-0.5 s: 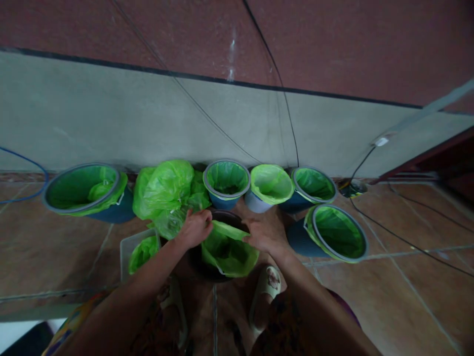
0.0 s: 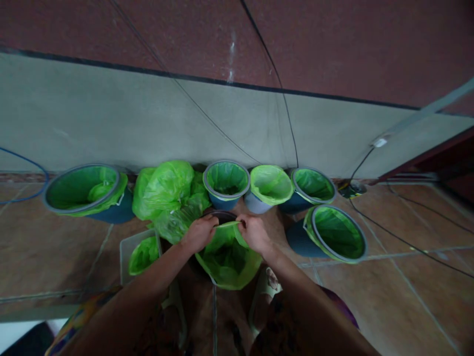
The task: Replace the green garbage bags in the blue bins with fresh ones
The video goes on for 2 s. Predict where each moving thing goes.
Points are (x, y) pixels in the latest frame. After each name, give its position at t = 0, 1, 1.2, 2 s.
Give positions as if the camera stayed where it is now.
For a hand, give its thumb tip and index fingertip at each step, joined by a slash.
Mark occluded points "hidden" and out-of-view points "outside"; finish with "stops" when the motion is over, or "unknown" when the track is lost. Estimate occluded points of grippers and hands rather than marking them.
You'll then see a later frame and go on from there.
left hand: (212, 229)/(217, 229) (202, 220)/(202, 223) (204, 219)/(205, 221) (180, 222)/(184, 219)
right hand: (241, 224)/(235, 224) (241, 220)/(239, 222) (230, 231)/(236, 214) (250, 228)/(248, 225)

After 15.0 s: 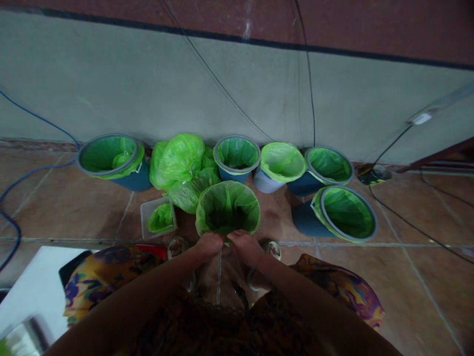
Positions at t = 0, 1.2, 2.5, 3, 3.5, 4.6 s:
left hand: (219, 245)/(220, 246) (211, 240)/(211, 244) (215, 252)/(217, 253) unknown
right hand: (233, 243)/(230, 243) (243, 241)/(241, 241) (227, 261)/(221, 251) (236, 256)/(231, 249) (239, 250)/(237, 250) (228, 246)/(228, 250)

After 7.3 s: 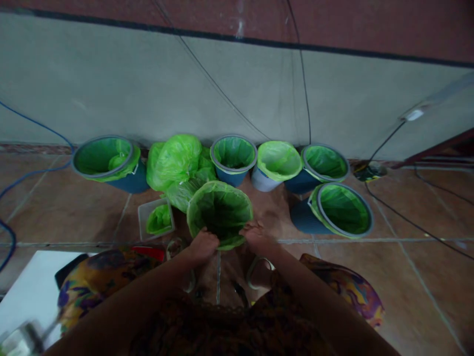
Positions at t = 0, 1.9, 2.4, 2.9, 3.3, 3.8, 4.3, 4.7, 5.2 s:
green garbage bag: (220, 215) (230, 215) (220, 213) (221, 212) (222, 213) (221, 213) (224, 215) stops
right hand: (246, 241)/(241, 240) (238, 248)/(236, 248) (247, 240)/(241, 236) (245, 233)/(243, 236) (245, 224)/(242, 224) (230, 256)/(224, 254) (234, 252)/(231, 251) (247, 241)/(241, 240) (245, 239)/(242, 242)

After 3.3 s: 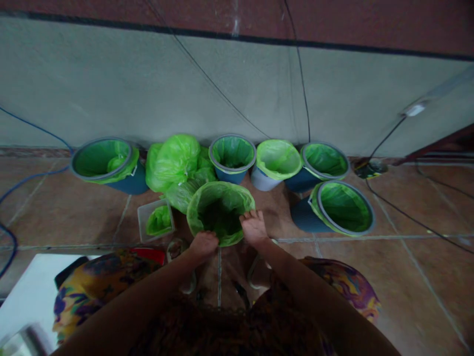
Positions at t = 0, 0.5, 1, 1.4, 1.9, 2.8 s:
left hand: (213, 247)/(213, 247) (214, 246)/(213, 247) (207, 244)/(206, 247) (210, 252)/(214, 244) (222, 252)/(221, 254) (221, 245)/(222, 245)
right hand: (244, 224)/(242, 224) (230, 257)/(224, 254) (234, 252)/(231, 251) (246, 241)/(240, 240) (244, 239)/(242, 242) (244, 234)/(240, 232)

